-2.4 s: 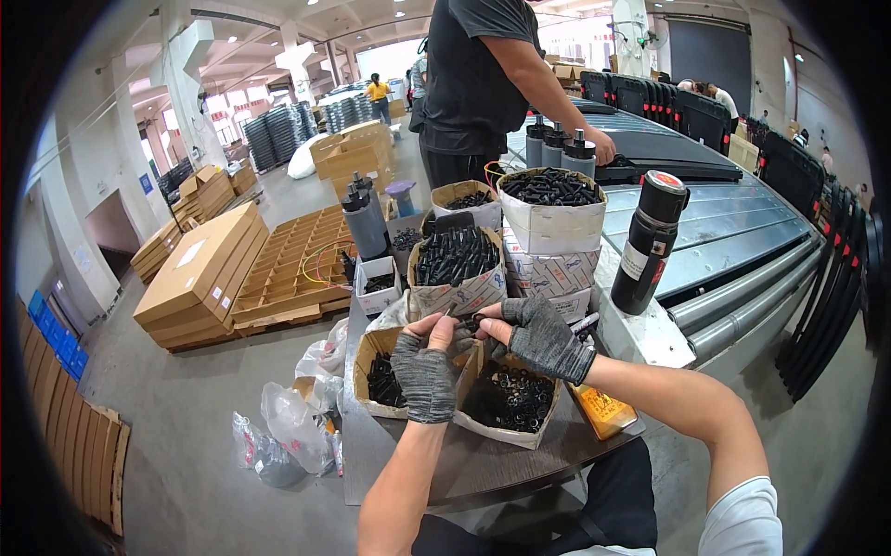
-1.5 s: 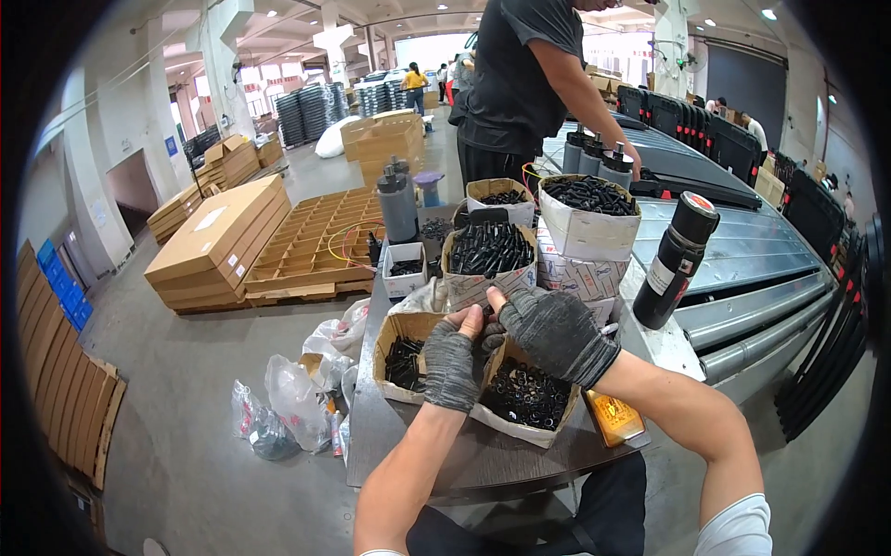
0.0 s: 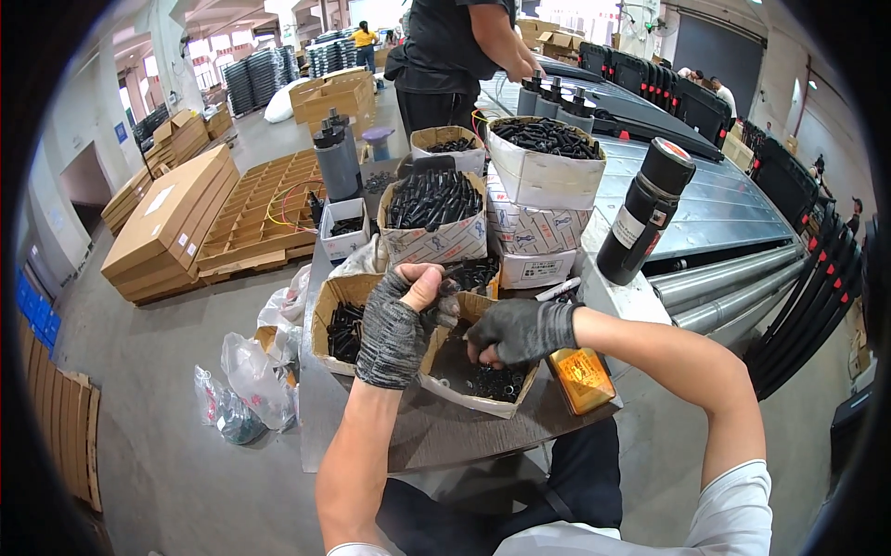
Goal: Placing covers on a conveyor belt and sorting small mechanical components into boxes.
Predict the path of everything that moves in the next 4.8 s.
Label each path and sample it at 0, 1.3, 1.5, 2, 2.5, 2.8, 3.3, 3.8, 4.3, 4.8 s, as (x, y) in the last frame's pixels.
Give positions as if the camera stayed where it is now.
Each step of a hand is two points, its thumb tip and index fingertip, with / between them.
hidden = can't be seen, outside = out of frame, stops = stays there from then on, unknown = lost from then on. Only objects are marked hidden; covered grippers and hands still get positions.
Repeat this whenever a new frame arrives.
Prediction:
bunch of black bolts with washers: (447, 292) (469, 288) (463, 283) (452, 276) (451, 275) (452, 278) (449, 268) (475, 263) hidden hidden
left hand: (431, 271)/(437, 272) (452, 285)/(453, 283) (448, 281)/(452, 280) (433, 271)/(439, 271) (429, 267)/(435, 268) (432, 271)/(438, 271) (432, 273)/(430, 269) (471, 288)/(458, 257) (403, 265)/(399, 245) (397, 261)/(396, 245)
right hand: (483, 359)/(473, 355) (490, 278)/(483, 281) (478, 266)/(472, 266) (487, 249)/(471, 244) (475, 250)/(467, 263) (464, 256)/(465, 273) (448, 276)/(450, 260) (472, 274)/(468, 261) (433, 157)/(431, 152) (431, 162)/(432, 155)

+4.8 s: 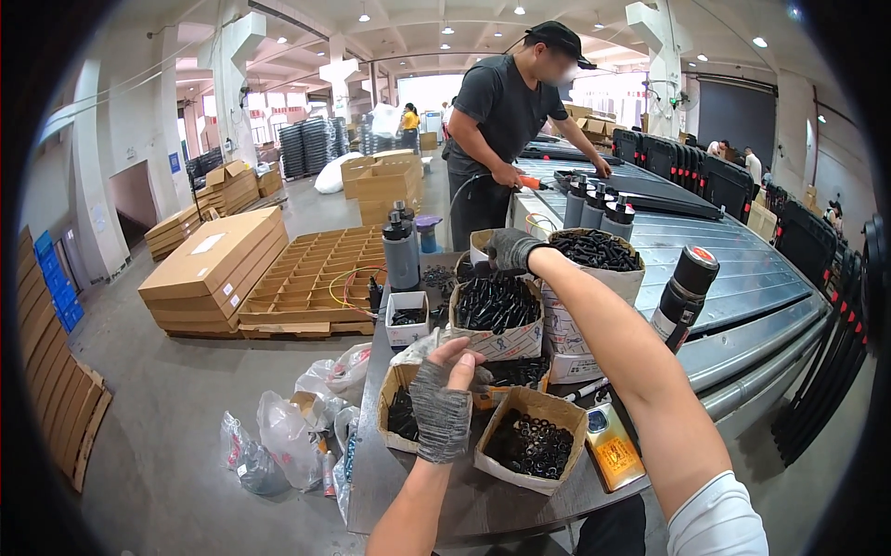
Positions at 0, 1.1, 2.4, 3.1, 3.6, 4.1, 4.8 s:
bunch of black bolts with washers: hidden hidden (492, 391) (518, 371) (506, 378) (507, 384) (504, 385)
left hand: (468, 358)/(466, 343) (433, 404)/(428, 394) (493, 397)/(492, 381) (519, 377)/(512, 362) (509, 384)/(505, 372) (518, 392)/(506, 371) (505, 380)/(502, 373)
right hand: (490, 264)/(491, 257) (545, 445)/(532, 426) (512, 413)/(497, 389) (524, 388)/(518, 344) (519, 397)/(509, 360) (525, 383)/(522, 369) (534, 458)/(524, 442)

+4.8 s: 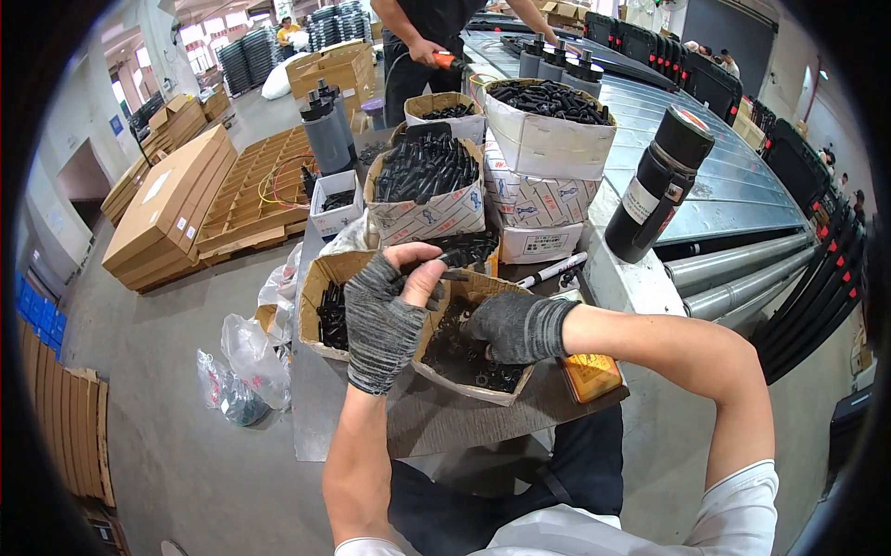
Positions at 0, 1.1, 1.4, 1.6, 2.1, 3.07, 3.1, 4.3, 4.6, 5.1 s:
bunch of black bolts with washers: (434, 270) (461, 264) (455, 255) (450, 261) (448, 262) (426, 259) (425, 258) (429, 262) (428, 258) (464, 275)
left hand: (434, 263)/(432, 254) (447, 267)/(443, 258) (442, 260)/(440, 253) (438, 260)/(440, 254) (431, 258)/(436, 249) (410, 257)/(419, 240) (409, 257)/(418, 241) (414, 265)/(420, 249) (414, 258)/(420, 242) (446, 270)/(454, 260)
right hand: (489, 357)/(477, 337) (482, 274)/(481, 265) (474, 258)/(477, 249) (472, 234)/(475, 229) (448, 227)/(452, 220) (488, 340)/(470, 332) (489, 340)/(471, 332) (471, 362)/(465, 357) (471, 348)/(472, 338) (499, 265)/(505, 284)

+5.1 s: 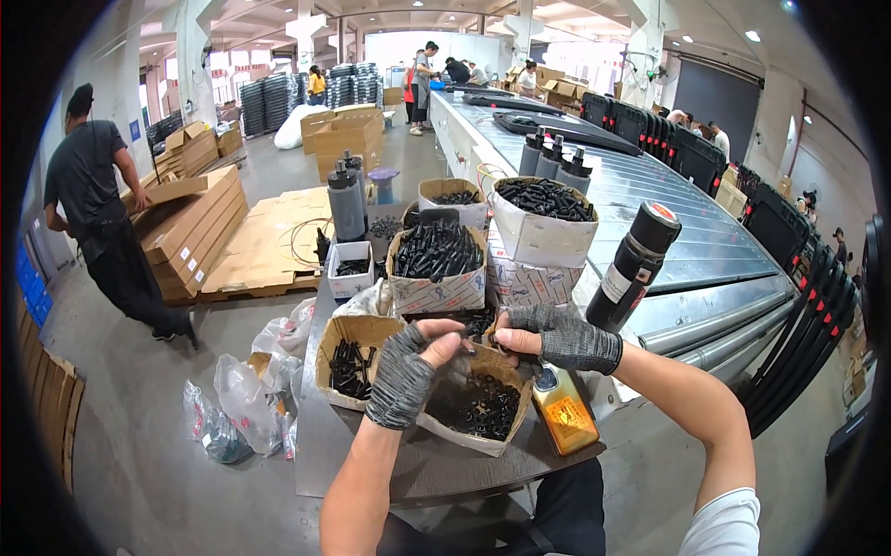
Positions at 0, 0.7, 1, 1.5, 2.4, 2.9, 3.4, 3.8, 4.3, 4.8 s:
bunch of black bolts with washers: (466, 342) (469, 335) (459, 331) (444, 316) (442, 314) (467, 331) hidden hidden hidden hidden
left hand: (452, 337)/(458, 330) (459, 338)/(466, 327) (446, 328)/(453, 319) (431, 317)/(433, 309) (438, 321)/(434, 308) (474, 341)/(466, 310) (484, 353)/(486, 335) (490, 359)/(492, 342) (496, 363)/(498, 345) (493, 361)/(496, 349)
right hand: (497, 335)/(500, 351) (476, 316)/(477, 341) (478, 298)/(486, 322) (450, 313)/(467, 330) (454, 315)/(448, 299) (482, 326)/(473, 317) (466, 210)/(461, 204) (457, 218)/(446, 200) (450, 200)/(450, 190) (462, 201)/(458, 199)

